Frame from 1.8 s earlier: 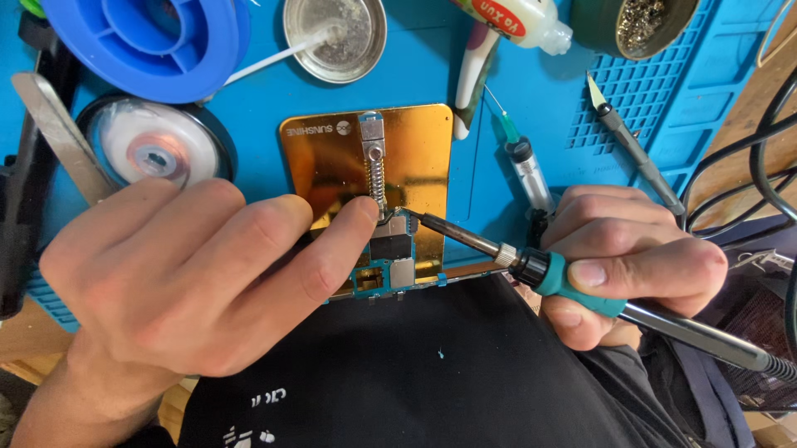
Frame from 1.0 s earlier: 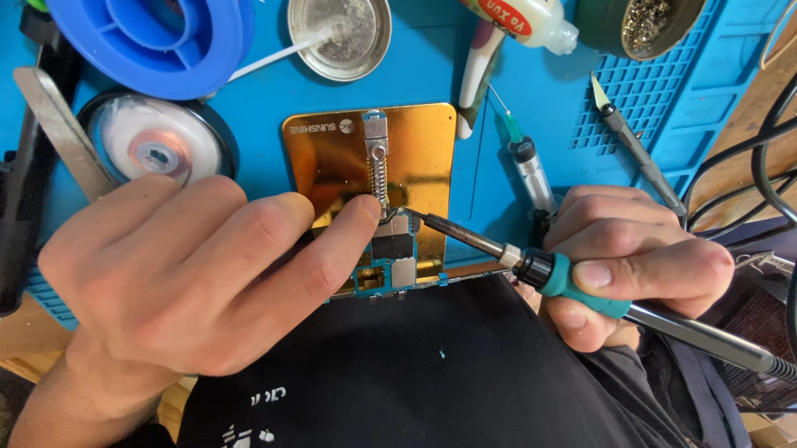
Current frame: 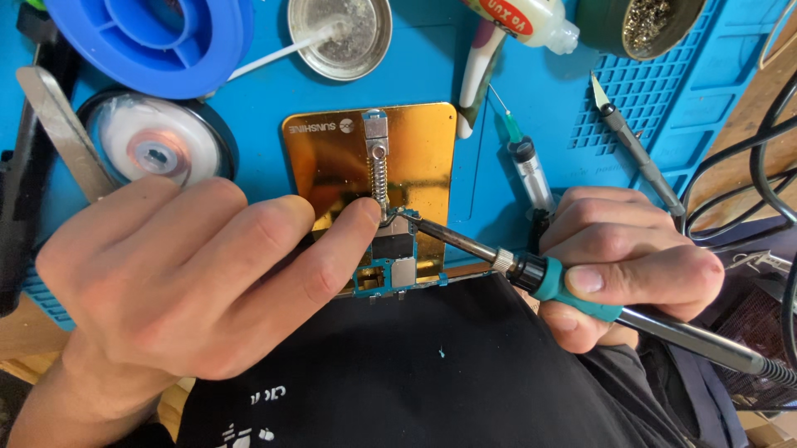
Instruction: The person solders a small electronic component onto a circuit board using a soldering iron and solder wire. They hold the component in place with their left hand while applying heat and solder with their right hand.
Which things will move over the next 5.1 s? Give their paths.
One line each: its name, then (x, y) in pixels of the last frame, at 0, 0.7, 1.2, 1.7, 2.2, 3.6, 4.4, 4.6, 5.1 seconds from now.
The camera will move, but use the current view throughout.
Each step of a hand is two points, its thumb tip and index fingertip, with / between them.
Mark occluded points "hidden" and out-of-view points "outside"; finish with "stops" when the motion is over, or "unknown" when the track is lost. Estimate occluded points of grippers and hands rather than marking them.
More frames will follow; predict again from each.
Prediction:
left hand: (331, 190)/(365, 214) (326, 193)/(364, 214) (325, 195)/(364, 213) (337, 192)/(369, 210) (344, 200)/(367, 218) (347, 198)/(366, 217) (327, 199)/(367, 214) stops
right hand: (555, 308)/(592, 275) (556, 303)/(589, 276) (553, 303)/(587, 275) (552, 306)/(596, 279) (561, 301)/(612, 272) (556, 304)/(609, 276) stops

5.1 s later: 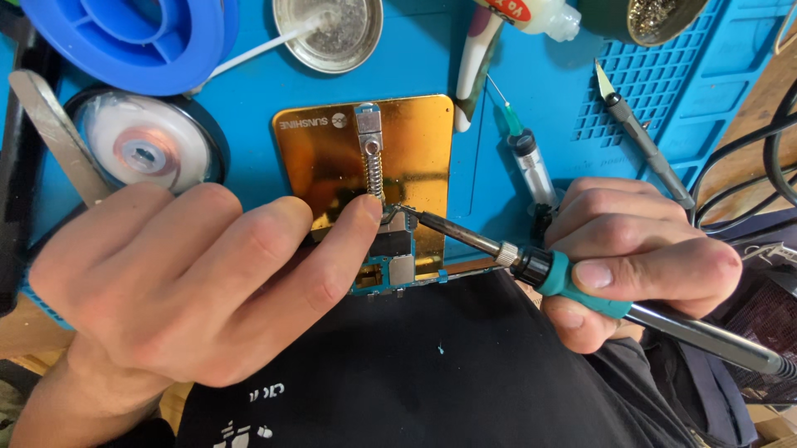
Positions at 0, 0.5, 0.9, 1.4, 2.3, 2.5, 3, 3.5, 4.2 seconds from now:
soldering iron with teal grip: (552, 273) (553, 274) (560, 275) (557, 274) (557, 274) (558, 274) (567, 273) stops
left hand: (325, 194)/(363, 212) (341, 201)/(366, 212) (336, 201)/(369, 209) (343, 202)/(363, 214) (345, 202)/(365, 216) (334, 200)/(365, 213) (338, 209)/(373, 212) (327, 194)/(367, 210) (335, 192)/(361, 218)
right hand: (554, 301)/(606, 273) (556, 301)/(613, 274) (561, 310)/(618, 275) (560, 308)/(617, 276) (564, 305)/(620, 277) (563, 307)/(620, 275) (562, 311)/(630, 279) (566, 308)/(633, 276) (569, 309)/(632, 279)

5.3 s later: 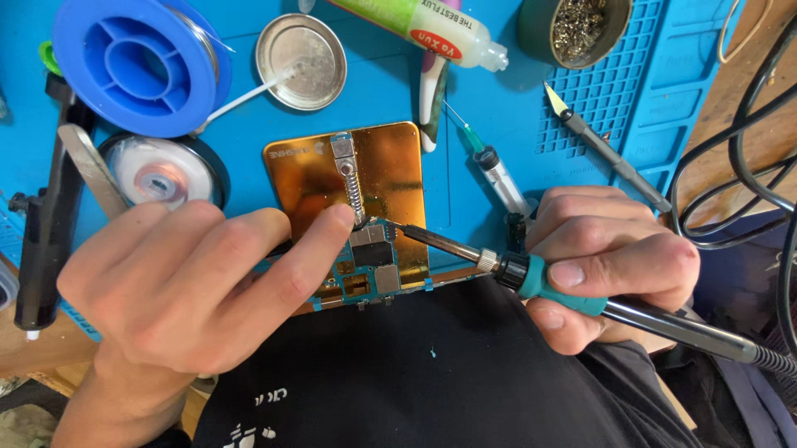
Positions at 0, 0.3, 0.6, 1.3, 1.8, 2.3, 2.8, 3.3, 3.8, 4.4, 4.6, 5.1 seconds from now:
soldering iron with teal grip: (532, 276) (527, 273) (522, 272) (519, 272) (520, 272) (519, 272) (517, 272) (516, 272) (534, 272) (543, 273) stops
left hand: (314, 199)/(339, 214) (308, 207)/(340, 225) (307, 215)/(338, 225) (317, 215)/(338, 224) (325, 223)/(337, 223) (312, 216)/(339, 226) (324, 210)/(340, 224) (321, 210)/(337, 226) (323, 214)/(341, 221) (323, 212)/(337, 232) (319, 213)/(342, 226) (308, 206)/(341, 220)
right hand: (539, 305)/(582, 275) (534, 300)/(580, 271) (529, 301)/(572, 271) (525, 302)/(566, 270) (526, 299)/(567, 271) (526, 301)/(567, 272) (522, 301)/(565, 271) (523, 302)/(565, 270) (541, 305)/(583, 274) (549, 304)/(596, 276) stops

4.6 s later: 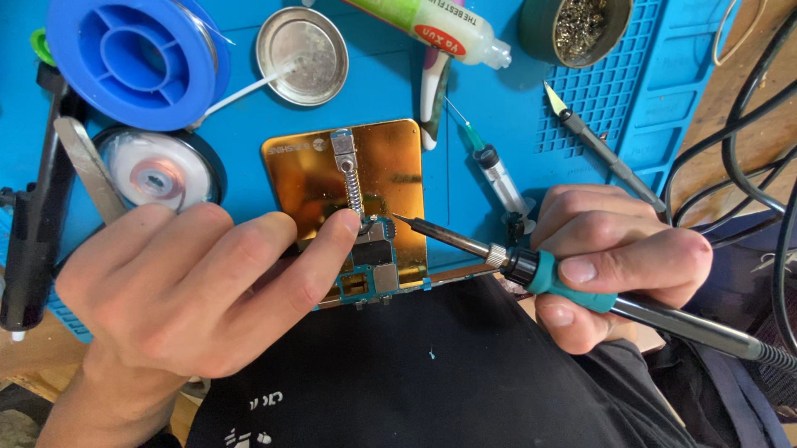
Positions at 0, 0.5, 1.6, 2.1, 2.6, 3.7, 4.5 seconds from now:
soldering iron with teal grip: (542, 271) (542, 273) (536, 274) (528, 275) (524, 275) (517, 285) (515, 276)
black curved tweezers: (293, 250) (287, 249) (291, 250) (289, 251) (284, 247) (274, 263) (267, 255)
left hand: (319, 212)/(341, 225) (308, 204)/(341, 219) (322, 197)/(339, 222) (329, 207)/(349, 219) (304, 208)/(344, 218) (299, 240)/(332, 233) (297, 200)/(332, 224)
right hand: (550, 302)/(594, 272) (550, 304)/(596, 274) (543, 302)/(590, 272) (532, 303)/(570, 275) (530, 310)/(565, 275) (521, 312)/(555, 283) (520, 306)/(552, 278)

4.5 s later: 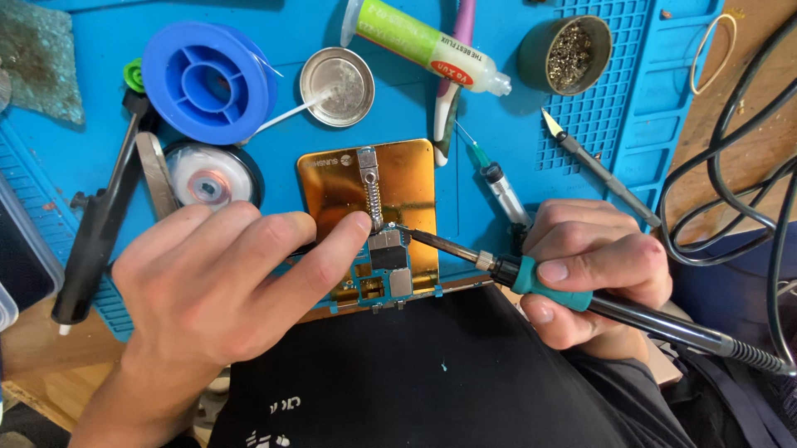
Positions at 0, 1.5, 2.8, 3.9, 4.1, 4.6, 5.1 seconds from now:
left hand: (334, 202)/(362, 224) (336, 218)/(363, 224) (342, 221)/(369, 225) stops

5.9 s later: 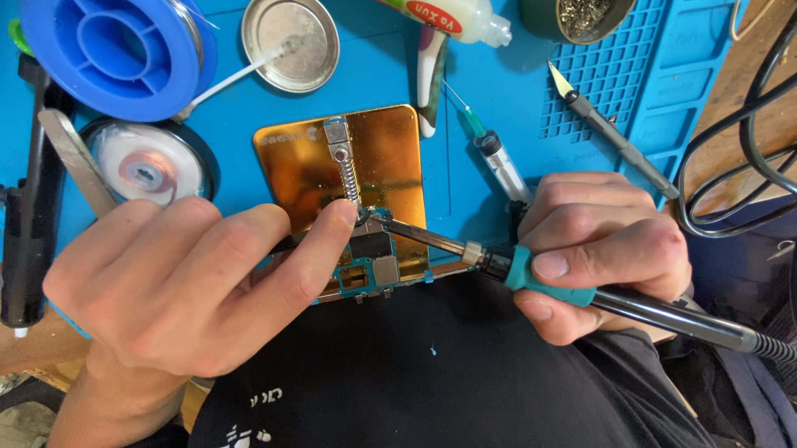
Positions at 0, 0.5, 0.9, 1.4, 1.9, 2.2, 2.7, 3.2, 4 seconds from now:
soldering iron with teal grip: (518, 268) (514, 265) (512, 266) (511, 265) (512, 266) (512, 266) (511, 266) (600, 273) (638, 260)
black curved tweezers: (285, 245) (285, 245) (286, 245) (284, 244) (293, 240) (294, 239) (276, 242) (284, 132) (288, 120)
left hand: (315, 191)/(331, 221) (304, 197)/(335, 221) (314, 192)/(330, 223) (329, 188)/(298, 238) (342, 200)/(314, 236) (332, 216)/(344, 217) (304, 207)/(334, 215) (345, 135)/(335, 128) (313, 56)/(353, 100)
right hand: (524, 295)/(563, 264) (518, 292)/(555, 264) (519, 294)/(551, 263) (516, 288)/(553, 263) (519, 294)/(551, 266) (523, 297)/(545, 265) (523, 296)/(545, 266) (608, 308)/(666, 273) (632, 296)/(698, 266)

